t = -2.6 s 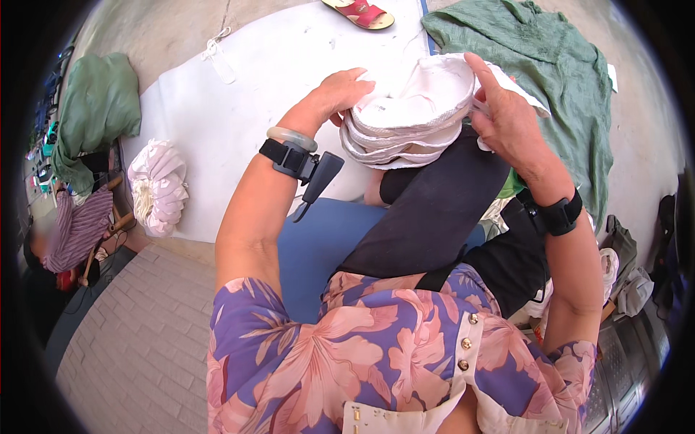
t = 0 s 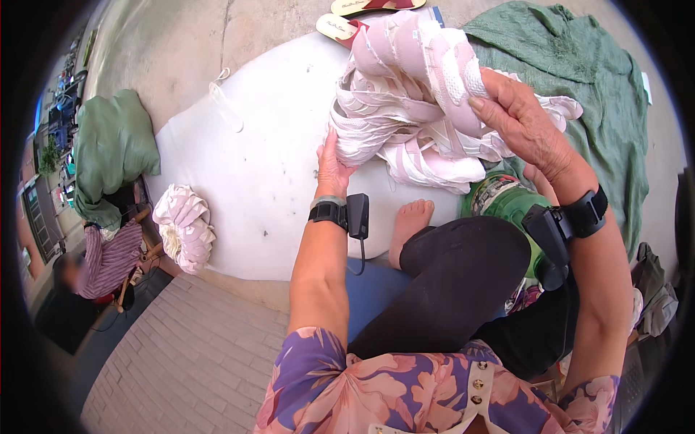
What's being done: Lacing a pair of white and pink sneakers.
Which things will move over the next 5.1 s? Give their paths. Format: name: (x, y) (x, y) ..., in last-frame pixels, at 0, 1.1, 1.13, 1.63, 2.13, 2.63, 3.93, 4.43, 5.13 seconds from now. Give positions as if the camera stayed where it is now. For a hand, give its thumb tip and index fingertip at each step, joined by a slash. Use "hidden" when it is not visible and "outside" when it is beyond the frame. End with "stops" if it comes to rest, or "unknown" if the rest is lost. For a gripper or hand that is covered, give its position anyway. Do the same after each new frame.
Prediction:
stack of white and pink shoe uppers: (407, 92) (418, 207) (419, 202) (413, 192) (401, 174) (397, 163) (394, 372) (328, 292) (329, 216)
white and pink sneaker upper: hidden hidden hidden hidden hidden hidden (556, 304) (426, 216) (389, 181)
left hand: (328, 128)/(335, 135) (357, 180)/(364, 186) (364, 183)/(372, 189) (317, 204)/(347, 202) (346, 205)/(318, 193) (337, 189)/(329, 184) (259, 348)/(257, 317) (261, 276)/(261, 258) (287, 215)/(286, 210)
right hand: (476, 102)/(462, 84) (489, 213)/(437, 212) (483, 207)/(442, 204) (437, 188)/(434, 155) (420, 153)/(428, 149) (406, 180)/(407, 163) (413, 430)/(413, 390) (335, 394)/(324, 330) (316, 318)/(317, 282)

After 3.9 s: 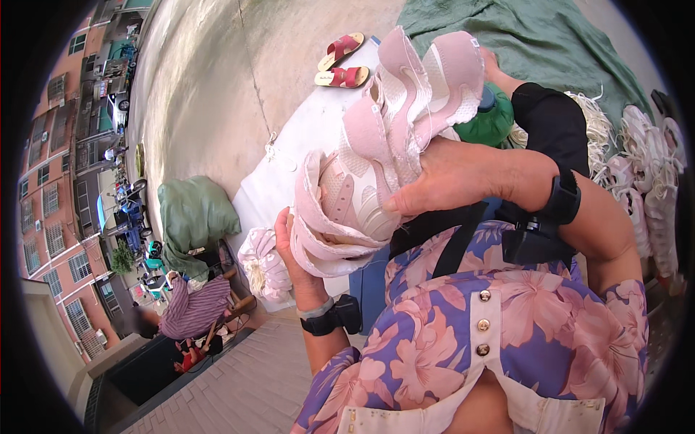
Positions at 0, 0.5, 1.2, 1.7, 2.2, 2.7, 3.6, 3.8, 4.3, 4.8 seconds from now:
stack of white and pink shoe uppers: (364, 174) (335, 175) (346, 165) (337, 168) (332, 161) stops
white and pink sneaker upper: (445, 81) (367, 110) (373, 131) (358, 134) (396, 134) (453, 122) (479, 114) (480, 124) (481, 135) (473, 138)
left hand: (293, 217)/(294, 203) (308, 213)/(310, 207) (334, 200)/(334, 199) (330, 145)/(321, 133) (293, 164)/(293, 175) (398, 162)/(401, 146) (448, 141)/(441, 137) (447, 136)/(443, 134) (446, 142)/(437, 142) (434, 149)/(427, 150)
right hand: (397, 220)/(389, 190) (334, 217)/(328, 182) (337, 206)/(335, 185) (346, 221)/(346, 189) (426, 192)/(395, 158) (484, 155)/(449, 125) (515, 156)/(483, 115) (514, 149)/(495, 129) (526, 136)/(528, 144) (503, 128)/(505, 133)

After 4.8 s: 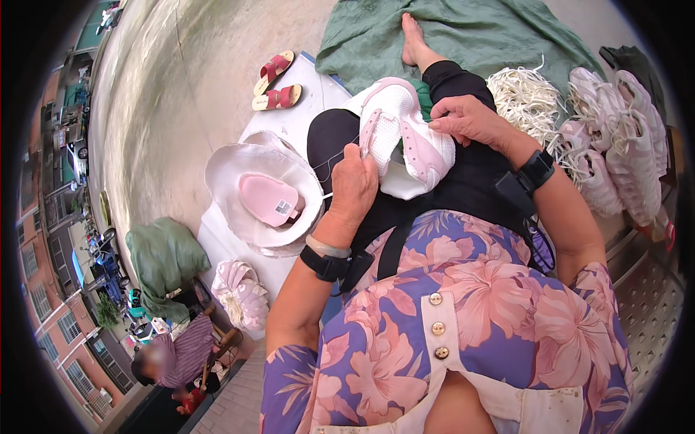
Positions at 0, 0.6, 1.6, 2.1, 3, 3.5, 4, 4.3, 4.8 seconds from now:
white and pink sneaker upper: (404, 139) (403, 141) (410, 150) (401, 143) (388, 132) (405, 114) (404, 104) (408, 110) (400, 101)
left hand: (366, 157)/(360, 160) (363, 160)/(360, 160) (375, 162)/(371, 163) (374, 170)/(371, 170) (348, 160)/(351, 147) (384, 131)/(377, 125) (391, 131)/(379, 124) (390, 125)/(381, 126) (385, 122)/(380, 116)
right hand: (434, 123)/(437, 126) (421, 110)/(424, 117) (422, 92)/(416, 92) (391, 85)/(381, 79) (417, 108)/(401, 106) (433, 84)/(429, 67) (424, 80)/(419, 55) (429, 84)/(426, 68) (413, 142)/(412, 137)

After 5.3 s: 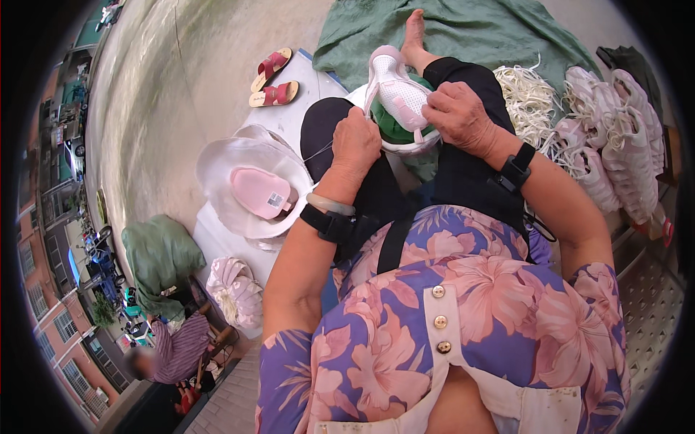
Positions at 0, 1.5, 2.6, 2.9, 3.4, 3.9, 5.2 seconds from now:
left hand: (369, 120)/(366, 121) (385, 127)/(382, 107) (380, 147)/(372, 114) (364, 127)/(364, 119) (362, 127)/(362, 128) (454, 106)/(448, 75) (403, 116)/(399, 119)
right hand: (436, 123)/(430, 115) (428, 116)/(417, 103) (479, 88)/(477, 85) (511, 115)/(508, 115) (485, 132)/(484, 136) (486, 100)/(489, 104) (459, 78)/(462, 82)

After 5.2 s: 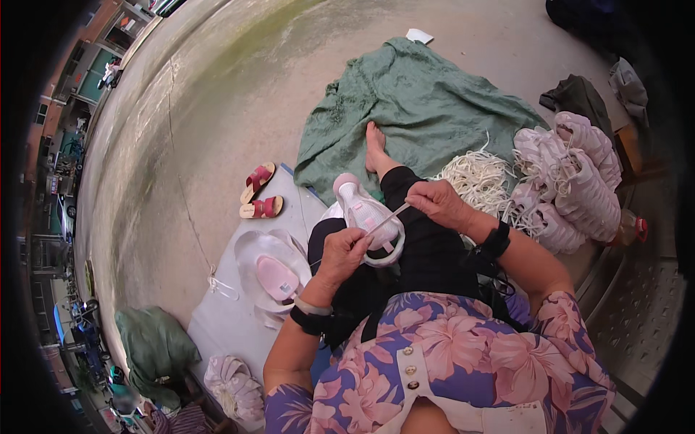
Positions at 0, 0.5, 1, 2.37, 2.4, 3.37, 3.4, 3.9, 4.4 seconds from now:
white shoelace: (388, 219) (379, 218) (379, 228) (368, 208) stops
left hand: (370, 239)/(368, 240) (366, 232)/(363, 230) (367, 232)/(363, 227) (364, 214)/(356, 209) (364, 214)/(355, 209) (361, 216)/(353, 213) stops
right hand: (409, 201)/(413, 202) (395, 208)/(394, 199) (392, 238)/(390, 225) (377, 206)/(377, 204) (376, 206)/(376, 204) (373, 209)/(374, 209) (371, 212)/(372, 212) (369, 213)/(370, 210) (375, 210)/(378, 207)

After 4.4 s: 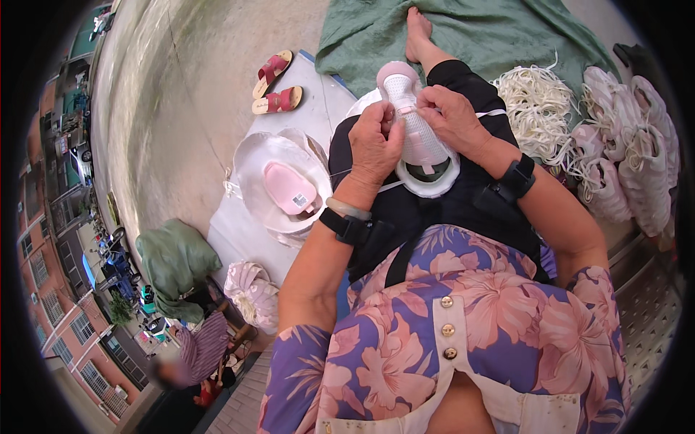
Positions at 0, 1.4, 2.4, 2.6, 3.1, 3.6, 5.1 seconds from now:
white and pink sneaker upper: (416, 131) (412, 141) (409, 135) (429, 148) (429, 148) (429, 148) (425, 126)
white shoelace: (407, 111) (407, 103) (412, 104) (412, 102) (400, 109) (432, 73) (409, 102)
left hand: (400, 121)/(392, 110) (400, 106)/(394, 103) (379, 132)/(377, 112) (371, 128)/(373, 125) (181, 178)/(180, 176) (97, 194)/(95, 189) (407, 140)/(411, 133)
right hand: (421, 108)/(425, 104) (415, 99)/(416, 100) (447, 113)/(449, 104) (456, 110)/(459, 99) (569, 99)/(571, 95) outside (422, 98)/(424, 105)

